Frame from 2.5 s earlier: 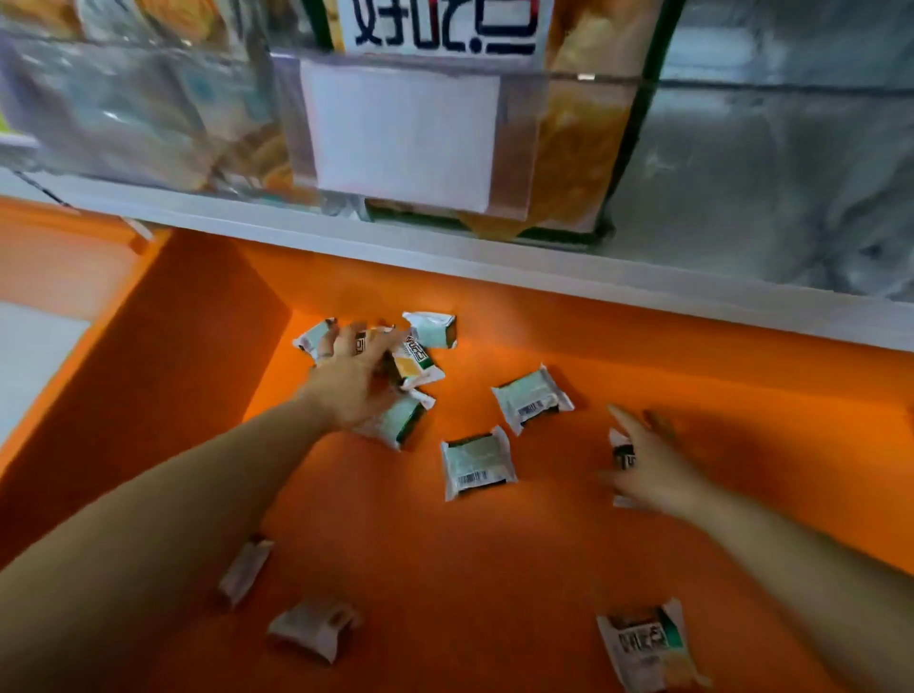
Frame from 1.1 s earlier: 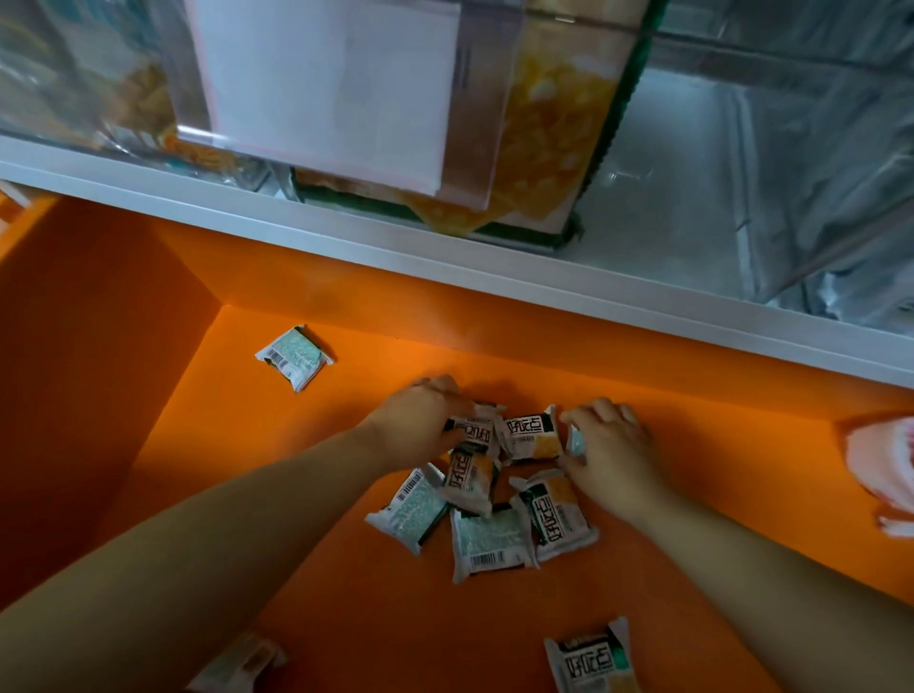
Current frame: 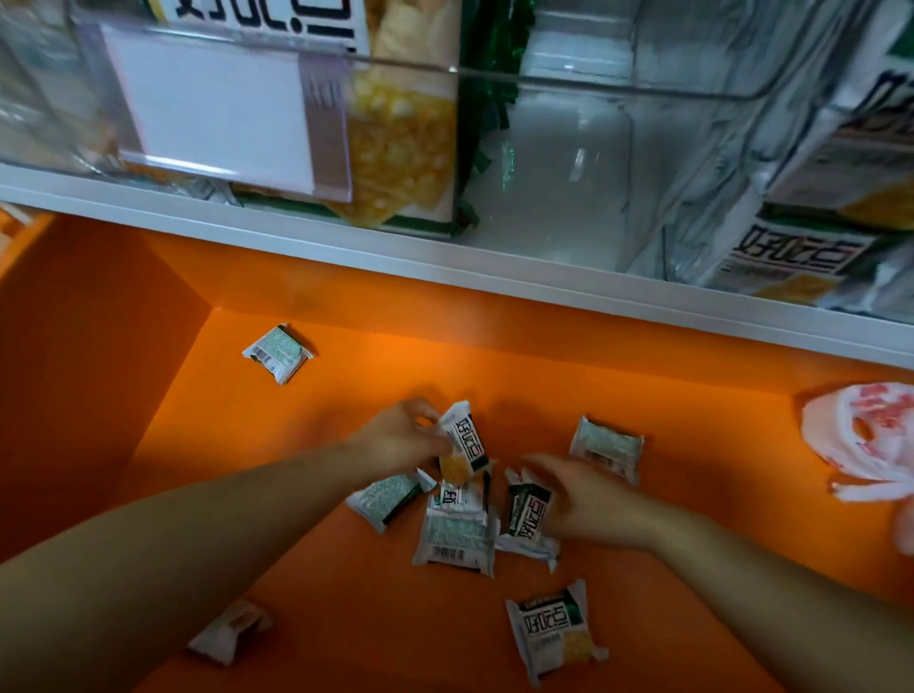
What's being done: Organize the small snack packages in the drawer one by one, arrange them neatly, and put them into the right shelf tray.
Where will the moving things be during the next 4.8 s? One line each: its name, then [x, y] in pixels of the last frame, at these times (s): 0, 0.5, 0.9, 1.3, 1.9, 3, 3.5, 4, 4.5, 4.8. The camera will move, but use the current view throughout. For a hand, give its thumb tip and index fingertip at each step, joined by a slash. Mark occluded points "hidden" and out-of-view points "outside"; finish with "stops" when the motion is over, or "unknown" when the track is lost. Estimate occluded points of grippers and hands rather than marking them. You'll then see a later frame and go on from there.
green and white snack packet: [461, 442] [468, 485] [460, 508] [491, 537] [526, 490] [499, 520] hidden hidden hidden hidden
green and white snack packet: [527, 520] [556, 496] [561, 495] [542, 580] [546, 535] [641, 532] hidden hidden outside outside
green and white snack packet: [537, 493] [575, 473] [582, 476] [555, 551] [565, 506] [686, 493] hidden hidden outside outside
green and white snack packet: [458, 497] [458, 497] [458, 497] [495, 602] [530, 567] [734, 525] hidden hidden hidden hidden
left hand: [456, 446]/[445, 429] [466, 486]/[458, 453] [455, 523]/[448, 494] [488, 563]/[478, 541] [515, 512]/[518, 477] [504, 516]/[529, 473] unknown
right hand: [537, 523]/[511, 446] [548, 513]/[563, 440] [560, 504]/[572, 451] [556, 596]/[536, 525] [545, 557]/[540, 478] [653, 549]/[655, 479] unknown

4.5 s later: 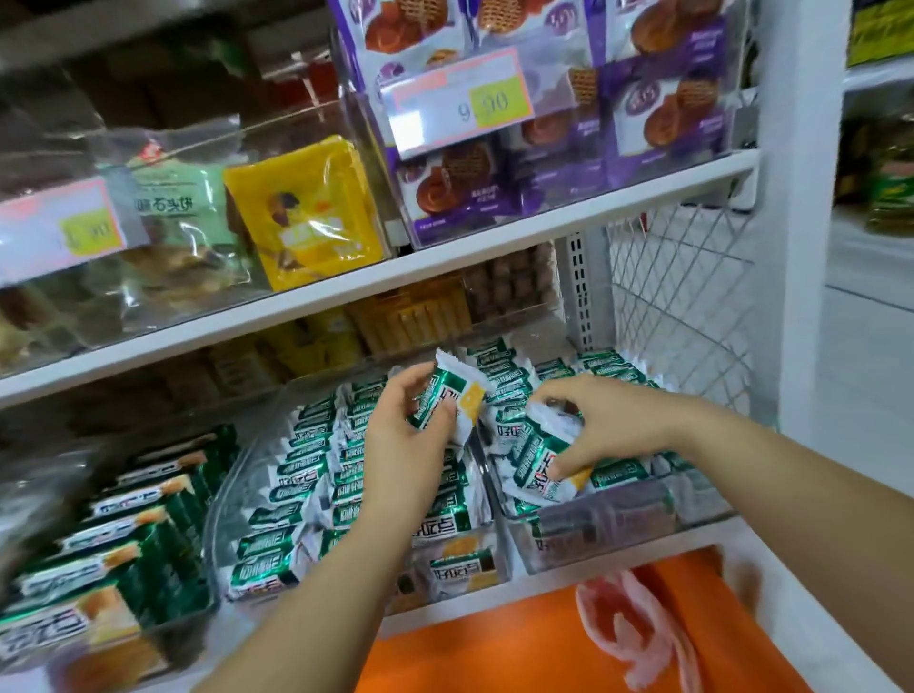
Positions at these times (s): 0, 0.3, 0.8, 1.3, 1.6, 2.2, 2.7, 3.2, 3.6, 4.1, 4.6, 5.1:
green and white snack packet: [450, 394] [449, 397] [449, 401] [452, 400] [452, 399] [535, 366] [549, 333] [532, 349] stops
green and white snack packet: [543, 460] [542, 454] [533, 467] [536, 468] [530, 478] [535, 476] [535, 476] [535, 476] [535, 476] hidden hidden hidden
green and white snack packet: [554, 426] [552, 421] [528, 439] [529, 440] [521, 449] [527, 441] [527, 441] [527, 441] hidden hidden hidden hidden
green and white snack packet: [545, 395] [534, 404] [520, 417] [519, 421] [513, 427] [518, 424] [522, 422] [522, 422] hidden hidden hidden hidden
left hand: [448, 394]/[438, 361] [455, 398]/[440, 365] [453, 403]/[436, 370] [453, 400]/[435, 367] [452, 399]/[436, 367] [523, 365]/[517, 333] [474, 376]/[477, 351] [473, 370]/[475, 348] [444, 487]/[463, 471] outside outside outside
right hand: [544, 472]/[526, 409] [541, 465]/[533, 388] [537, 478]/[512, 384] [534, 483]/[508, 406] [524, 490]/[502, 411] [545, 363]/[536, 327] [563, 337]/[567, 323] [545, 331]/[559, 308] [525, 459]/[508, 472] outside outside outside

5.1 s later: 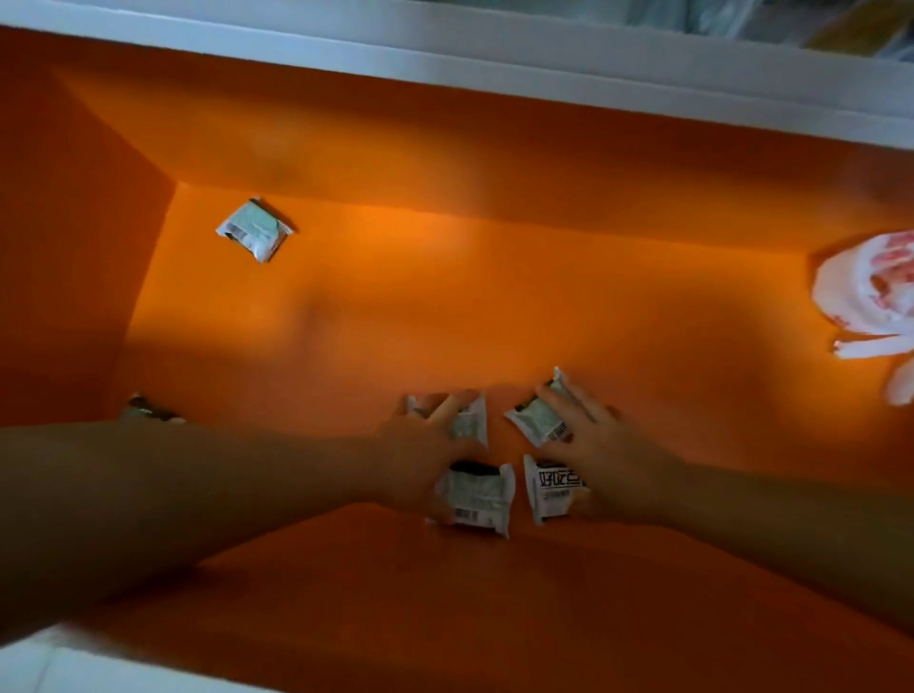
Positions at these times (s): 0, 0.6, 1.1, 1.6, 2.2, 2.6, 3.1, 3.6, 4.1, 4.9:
green and white snack packet: [454, 417] [420, 344] [680, 284] hidden hidden hidden hidden hidden hidden hidden
green and white snack packet: [477, 496] [459, 391] [671, 328] hidden hidden hidden hidden hidden hidden hidden
green and white snack packet: [543, 414] [577, 340] [725, 283] hidden outside stops
green and white snack packet: [556, 487] [584, 382] [800, 361] hidden outside stops
left hand: [453, 511]/[495, 446] [454, 416]/[458, 353] [660, 394]/[648, 300] unknown
right hand: [564, 505]/[521, 436] [573, 402]/[569, 356] [816, 440]/[829, 343] unknown

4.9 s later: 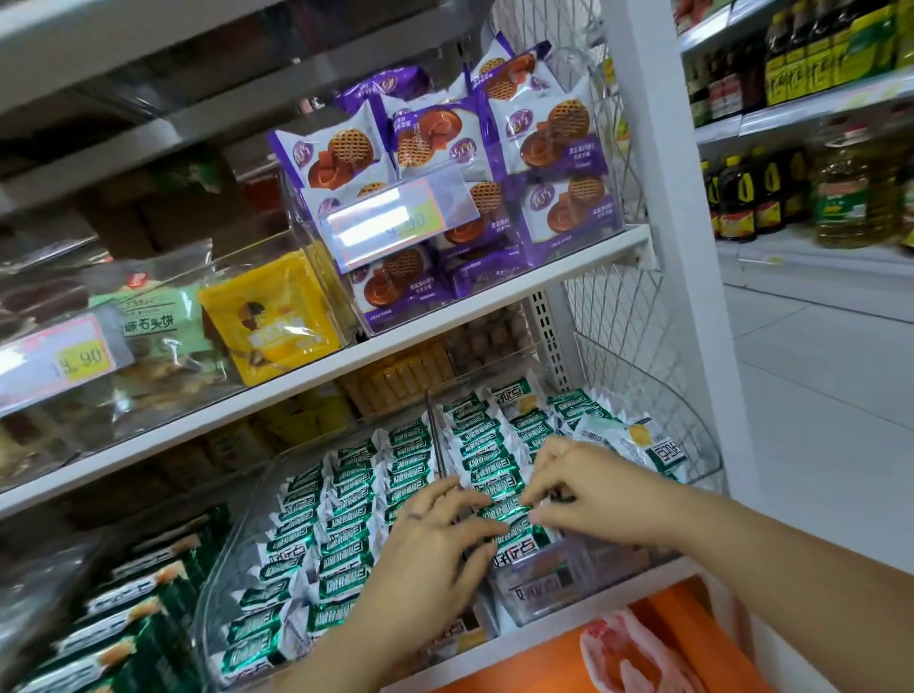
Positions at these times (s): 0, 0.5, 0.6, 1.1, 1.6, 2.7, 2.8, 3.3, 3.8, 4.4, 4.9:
green and white snack packet: [607, 436] [600, 434] [601, 435] [644, 438] [594, 410] [544, 396] [536, 402] [535, 417] [522, 410] [510, 404] [510, 404]
green and white snack packet: [625, 464] [625, 464] [625, 464] [625, 464] [625, 464] [625, 464] [625, 464] [625, 464] [625, 464] [566, 431] [553, 422]
green and white snack packet: [587, 478] [587, 478] [587, 478] [582, 487] [545, 391] [536, 374] [529, 382] [525, 401] [512, 395] hidden hidden
left hand: [502, 539]/[517, 517] [549, 458]/[559, 442] [569, 452]/[573, 434] [591, 504]/[571, 457] [549, 401]/[558, 392] [463, 419]/[467, 406] [460, 417]/[466, 405] [455, 416]/[466, 412] stops
right hand: [521, 511]/[507, 496] [658, 446]/[596, 447] [658, 457]/[607, 458] [615, 409]/[632, 386] [609, 393]/[606, 401] [546, 400]/[531, 359] [541, 404]/[521, 367] [545, 431]/[512, 385] [523, 420]/[511, 383] [559, 428]/[548, 412] [545, 426]/[527, 402]

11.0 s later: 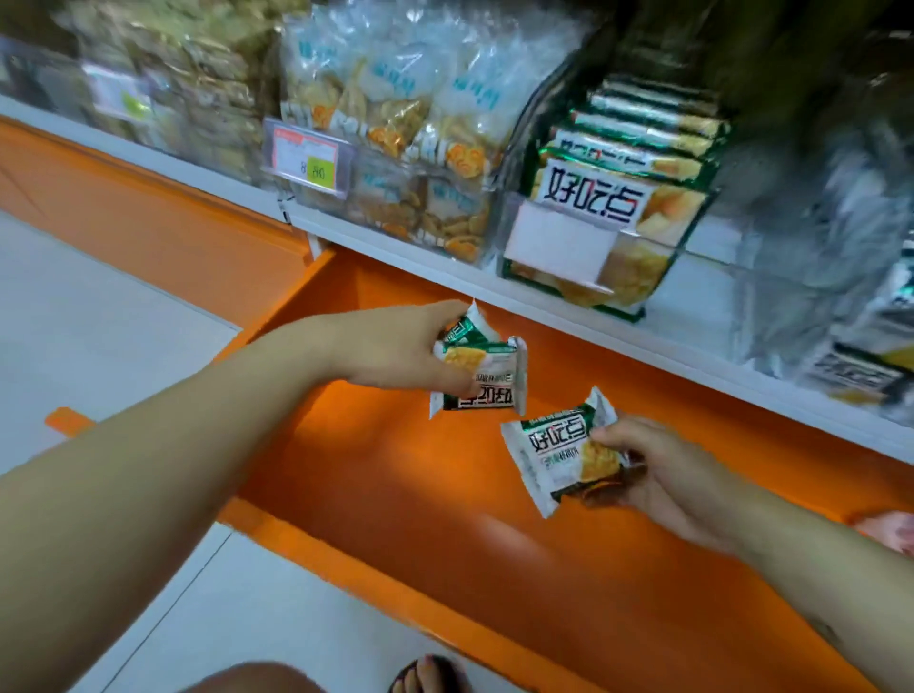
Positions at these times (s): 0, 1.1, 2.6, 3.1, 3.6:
green and white snack packet: [566, 450] hidden outside outside outside
green and white snack packet: [481, 379] hidden outside outside outside

